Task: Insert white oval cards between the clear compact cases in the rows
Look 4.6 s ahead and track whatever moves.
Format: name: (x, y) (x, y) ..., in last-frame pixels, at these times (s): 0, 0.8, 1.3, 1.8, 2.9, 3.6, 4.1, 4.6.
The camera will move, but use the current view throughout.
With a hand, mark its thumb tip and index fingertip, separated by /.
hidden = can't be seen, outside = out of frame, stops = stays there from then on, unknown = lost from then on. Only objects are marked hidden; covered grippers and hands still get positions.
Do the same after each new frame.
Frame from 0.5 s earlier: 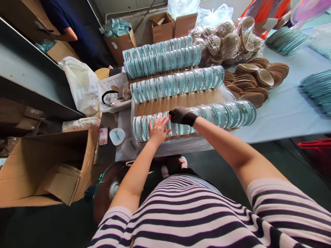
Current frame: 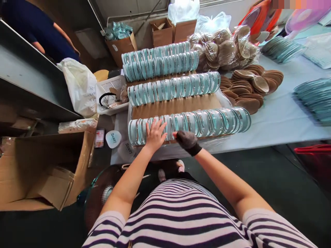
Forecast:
left hand: (166, 132)/(167, 122) (176, 130)/(175, 120) (180, 131)/(181, 120) (185, 131)/(186, 119) (199, 129)/(198, 117) (200, 131)/(201, 118) (212, 131)/(212, 118) (211, 131)/(212, 118)
right hand: (176, 132)/(173, 130) (180, 126)/(178, 125) (188, 125)/(186, 122) (189, 116)/(187, 116) (198, 111)/(196, 111) (209, 138)/(204, 136) (209, 111)/(206, 111) (216, 135)/(212, 136)

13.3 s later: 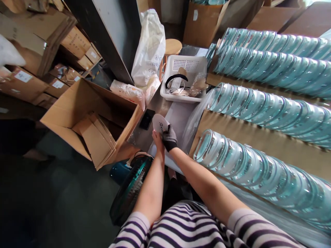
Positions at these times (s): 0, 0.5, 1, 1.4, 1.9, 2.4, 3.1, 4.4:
stack of white oval cards: (160, 124) (165, 147) (166, 147) (192, 159) outside outside outside outside

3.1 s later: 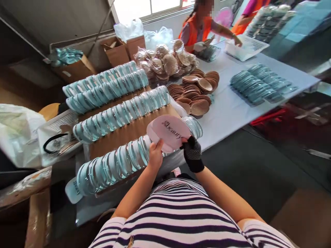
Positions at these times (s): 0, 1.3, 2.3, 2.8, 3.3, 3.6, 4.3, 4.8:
stack of white oval cards: (169, 132) (184, 109) (183, 112) (172, 111) (172, 113) (172, 112) (173, 112) (166, 118)
white oval card: hidden hidden hidden (204, 144) (191, 140) (188, 134) hidden hidden
left hand: (162, 137)/(162, 135) (180, 114)/(180, 110) (183, 116)/(183, 115) (170, 115)/(169, 112) (170, 117)/(169, 112) (170, 117)/(168, 113) (172, 115)/(170, 112) (169, 123)/(168, 121)
right hand: (187, 135)/(185, 136) (204, 129)/(204, 130) (195, 119)/(197, 107) (215, 147)/(214, 147) (196, 138)/(197, 138) (192, 135)/(192, 136) (190, 128)/(188, 130) (189, 124)/(189, 121)

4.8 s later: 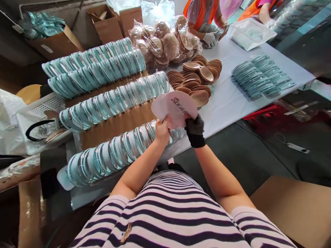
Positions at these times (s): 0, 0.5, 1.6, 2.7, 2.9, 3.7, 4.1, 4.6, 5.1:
stack of white oval cards: (164, 108) (154, 105) (156, 105) (155, 113) (150, 114) (143, 112) (142, 112) (141, 114) (139, 120)
white oval card: (182, 108) (186, 143) (175, 132) hidden hidden hidden hidden hidden hidden
left hand: (167, 114)/(166, 112) (155, 109)/(152, 105) (157, 111)/(153, 107) (157, 119)/(156, 116) (153, 120)/(152, 118) (142, 117)/(140, 113) (142, 117)/(139, 113) (142, 118)/(141, 117) (144, 124)/(142, 123)
right hand: (189, 116)/(188, 112) (192, 150)/(192, 147) (177, 137)/(177, 137) (164, 120)/(168, 107) (162, 121)/(168, 108) (170, 146)/(174, 144) (168, 139)/(170, 140) (162, 142)/(158, 141) (151, 130)/(153, 116)

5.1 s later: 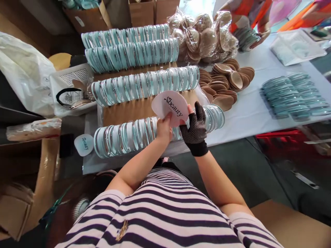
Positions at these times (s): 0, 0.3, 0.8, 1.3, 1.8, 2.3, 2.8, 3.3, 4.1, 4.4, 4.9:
stack of white oval cards: (169, 107) (165, 107) (156, 102) (156, 103) (156, 104) (160, 107) (153, 109) (145, 106) (146, 106) (146, 108) (147, 111)
white oval card: hidden (197, 112) (174, 132) (172, 128) hidden hidden hidden hidden hidden hidden hidden
white oval card: hidden hidden hidden hidden hidden hidden (165, 110) (165, 146) (162, 134) hidden hidden
left hand: (172, 112)/(171, 111) (165, 112)/(164, 109) (155, 106)/(153, 103) (156, 107)/(154, 104) (156, 108)/(155, 105) (160, 110)/(159, 109) (159, 115)/(157, 113) (144, 110)/(142, 107) (144, 110)/(143, 107) (145, 111)/(143, 109) (150, 114)/(148, 112)
right hand: (180, 119)/(184, 106) (202, 124)/(203, 125) (178, 139)/(180, 137) (175, 134)/(177, 135) (171, 136)/(169, 136) (170, 118)/(177, 106) (169, 119)/(173, 115) (167, 151)/(169, 145) (162, 138)/(163, 139) (158, 141)/(157, 139) (157, 121)/(162, 107)

